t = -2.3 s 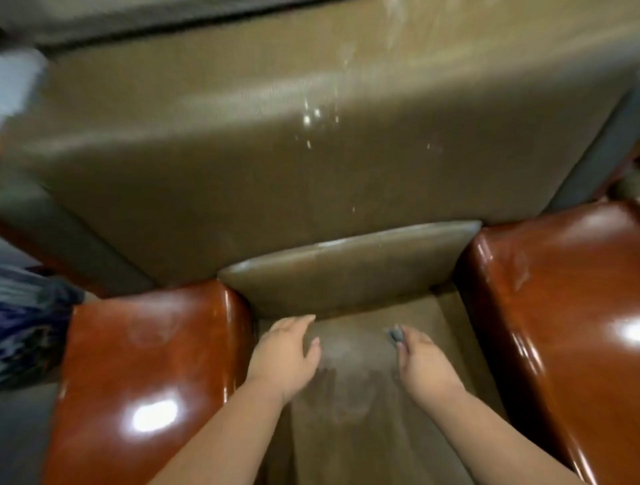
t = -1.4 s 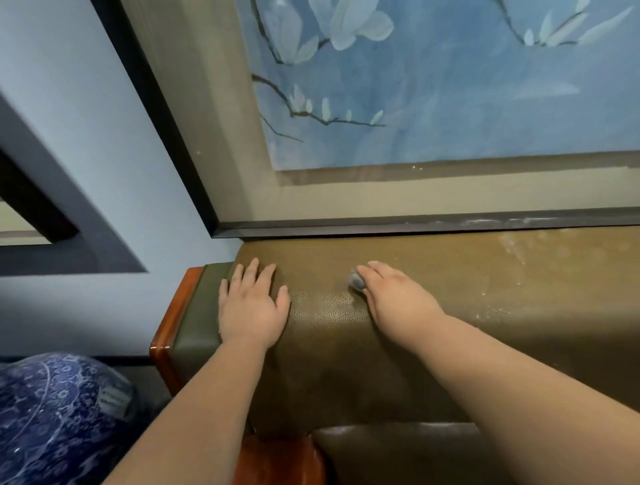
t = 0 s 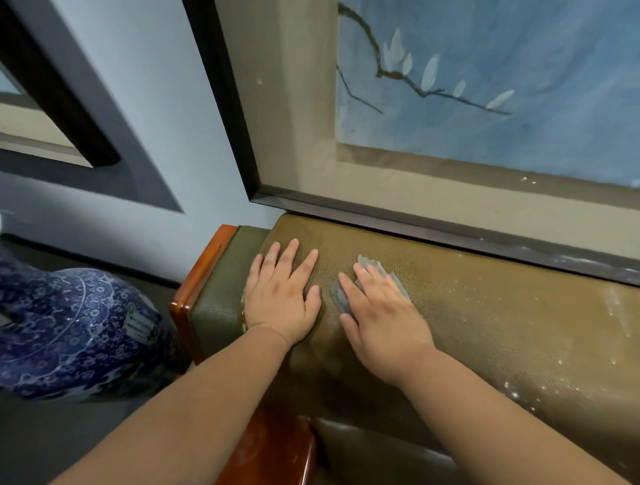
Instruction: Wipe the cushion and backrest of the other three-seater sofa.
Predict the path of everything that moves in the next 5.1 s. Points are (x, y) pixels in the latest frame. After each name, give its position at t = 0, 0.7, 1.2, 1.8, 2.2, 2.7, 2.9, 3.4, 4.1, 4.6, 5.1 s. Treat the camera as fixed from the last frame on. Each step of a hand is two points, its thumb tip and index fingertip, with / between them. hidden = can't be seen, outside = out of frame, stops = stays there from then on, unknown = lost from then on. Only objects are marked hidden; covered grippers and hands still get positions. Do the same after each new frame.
small grey cleaning cloth: (371, 283) (309, 259) (250, 281) (266, 232) (276, 233) (345, 252) (327, 263) (405, 267) (498, 294) (571, 331) (552, 301)
left hand: (313, 283)/(309, 250) (239, 258)/(245, 238) (247, 292)/(245, 243) (243, 266)/(245, 243) (243, 264)/(245, 242) (243, 262)/(245, 247) (241, 253)/(248, 246) (363, 261)/(355, 232) (361, 261)/(354, 235) (452, 287)/(436, 251) (528, 311)/(513, 273)
right hand: (342, 310)/(343, 270) (288, 280)/(292, 242) (236, 315)/(228, 288) (267, 233)/(269, 213) (276, 238)/(281, 215) (333, 262)/(349, 235) (325, 272)/(332, 241) (412, 277)/(414, 256) (483, 303)/(489, 282) (554, 340)/(562, 312) (548, 311)/(558, 279)

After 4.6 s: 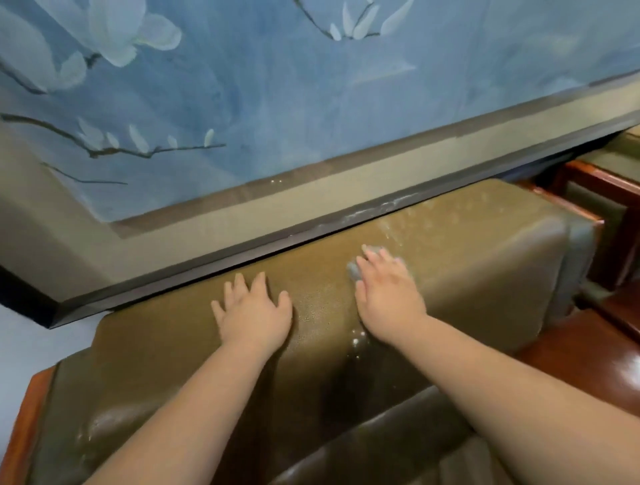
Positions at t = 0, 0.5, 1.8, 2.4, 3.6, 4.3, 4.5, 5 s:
small grey cleaning cloth: (364, 268) (348, 255) (461, 211) (436, 212) (520, 231) (495, 239) (466, 274) (508, 287)
left hand: (281, 289)/(258, 269) (337, 271)/(320, 251) (420, 238)/(396, 216) (410, 233)/(397, 216) (413, 230)/(401, 215) (416, 229)/(403, 216) (422, 227)/(407, 215) (506, 245)/(507, 214)
right hand: (356, 281)/(355, 258) (348, 263)/(344, 238) (462, 216)/(461, 197) (437, 216)/(430, 204) (519, 245)/(521, 224) (477, 252)/(485, 227) (458, 297)/(461, 264) (496, 295)/(522, 272)

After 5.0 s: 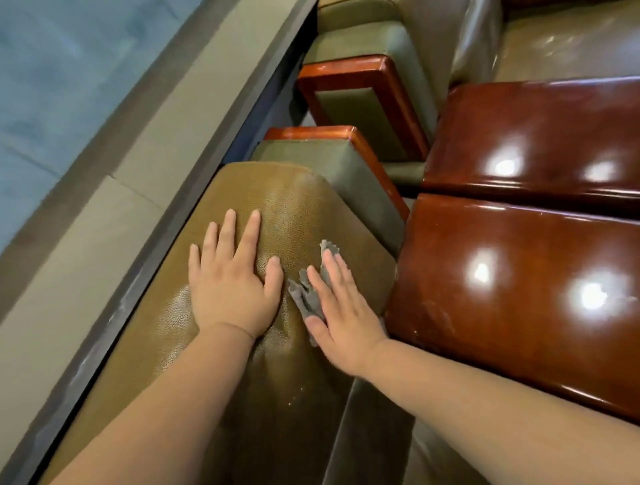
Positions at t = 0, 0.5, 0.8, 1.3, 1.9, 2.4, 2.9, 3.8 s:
small grey cleaning cloth: (314, 290) (330, 268) (361, 252) (368, 268) (350, 269) (329, 278) (310, 295) (266, 341)
left hand: (272, 255)/(249, 214) (295, 267)/(293, 219) (295, 265)/(289, 219) (294, 265)/(288, 220) (293, 265)/(287, 220) (292, 262)/(290, 218) (254, 301)/(249, 254) (219, 383)/(204, 327)
right hand: (309, 310)/(314, 261) (326, 280)/(343, 245) (353, 257)/(376, 242) (352, 275)/(376, 257) (346, 277)/(357, 251) (323, 291)/(340, 261) (303, 309)/(329, 285) (263, 364)/(292, 318)

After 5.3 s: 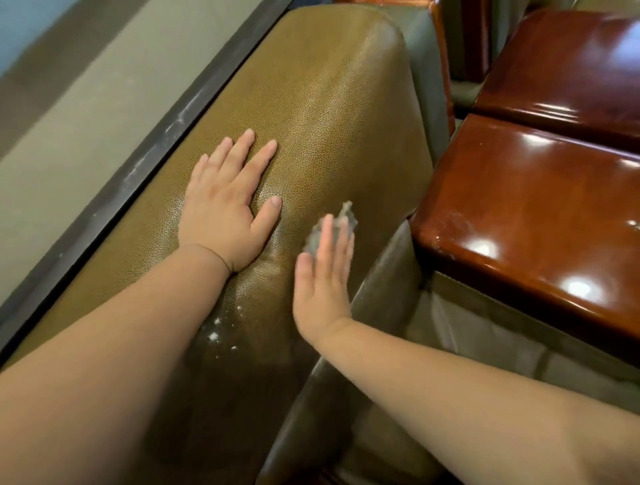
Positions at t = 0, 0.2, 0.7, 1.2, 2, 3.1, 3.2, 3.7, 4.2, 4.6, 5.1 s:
small grey cleaning cloth: (329, 232) (345, 266) (336, 290) (265, 276) (186, 353) (223, 342) (241, 338) (251, 353) (300, 324) (322, 325) (309, 351)
left hand: (276, 195)/(268, 144) (274, 195)/(266, 145) (159, 327)/(161, 273) (159, 326)/(157, 272) (135, 409)/(94, 368) (138, 406)/(98, 364) (139, 408)/(102, 363) (175, 404)/(127, 361) (215, 404)/(216, 342) (215, 403)/(218, 344) (215, 403)/(218, 347)
right hand: (311, 247)/(334, 216) (334, 265)/(354, 258) (314, 292)/(329, 276) (249, 295)/(266, 243) (187, 392)/(146, 360) (209, 360)/(232, 304) (219, 356)/(266, 308) (223, 376)/(272, 327) (284, 337)/(324, 304) (315, 328)/(351, 302) (303, 352)/(338, 328)

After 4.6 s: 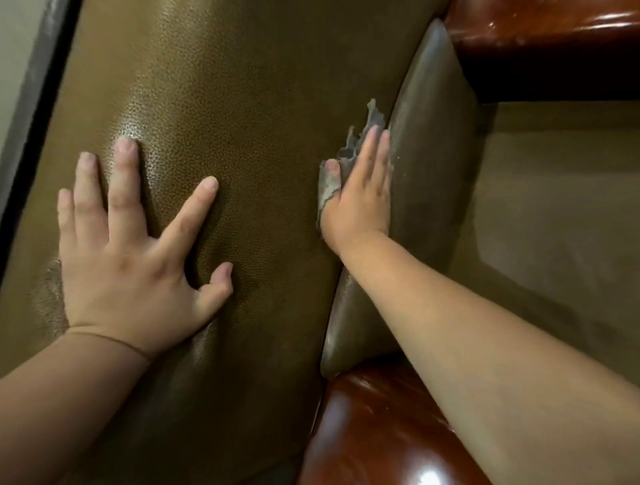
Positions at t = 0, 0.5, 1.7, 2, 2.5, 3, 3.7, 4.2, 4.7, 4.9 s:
small grey cleaning cloth: (348, 163) (342, 206) outside (282, 388) (337, 314) (353, 285) (351, 281) (369, 223) (378, 199) (411, 62)
left hand: (225, 254)/(200, 173) (224, 253)/(199, 173) outside/(47, 432) outside/(41, 434) (219, 366)/(197, 281) (231, 314)/(214, 244) (309, 211)/(294, 126) (316, 156)/(317, 79) (315, 156)/(316, 80) (311, 156)/(316, 83)
right hand: (336, 158)/(380, 128) (332, 201)/(374, 173) outside/(136, 475) (277, 390)/(315, 361) (333, 314)/(351, 272) (338, 299)/(371, 261) (340, 285)/(368, 234) (365, 225)/(372, 177) (382, 191)/(384, 150) (419, 51)/(438, 17)

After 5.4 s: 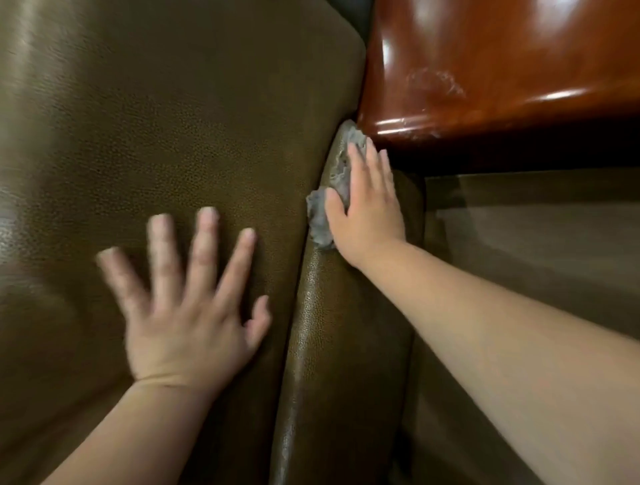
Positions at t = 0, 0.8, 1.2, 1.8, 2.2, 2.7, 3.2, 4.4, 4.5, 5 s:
small grey cleaning cloth: (335, 187) (394, 243) (394, 361) (372, 355) (367, 425) (387, 400) (372, 407) (402, 330) (387, 408) (387, 363)
left hand: (260, 292)/(242, 229) (356, 263)/(346, 206) (362, 266)/(353, 211) (335, 442)/(332, 386) outside/(311, 435) outside/(313, 433) outside/(313, 431) (341, 484)/(315, 429) stops
right hand: (332, 186)/(358, 141) (387, 254)/(415, 202) (380, 386)/(419, 315) (360, 372)/(403, 324) (338, 452)/(384, 366) (369, 436)/(394, 349) (349, 418)/(381, 372) (388, 336)/(417, 308) (377, 409)/(408, 371) (375, 367)/(396, 329)

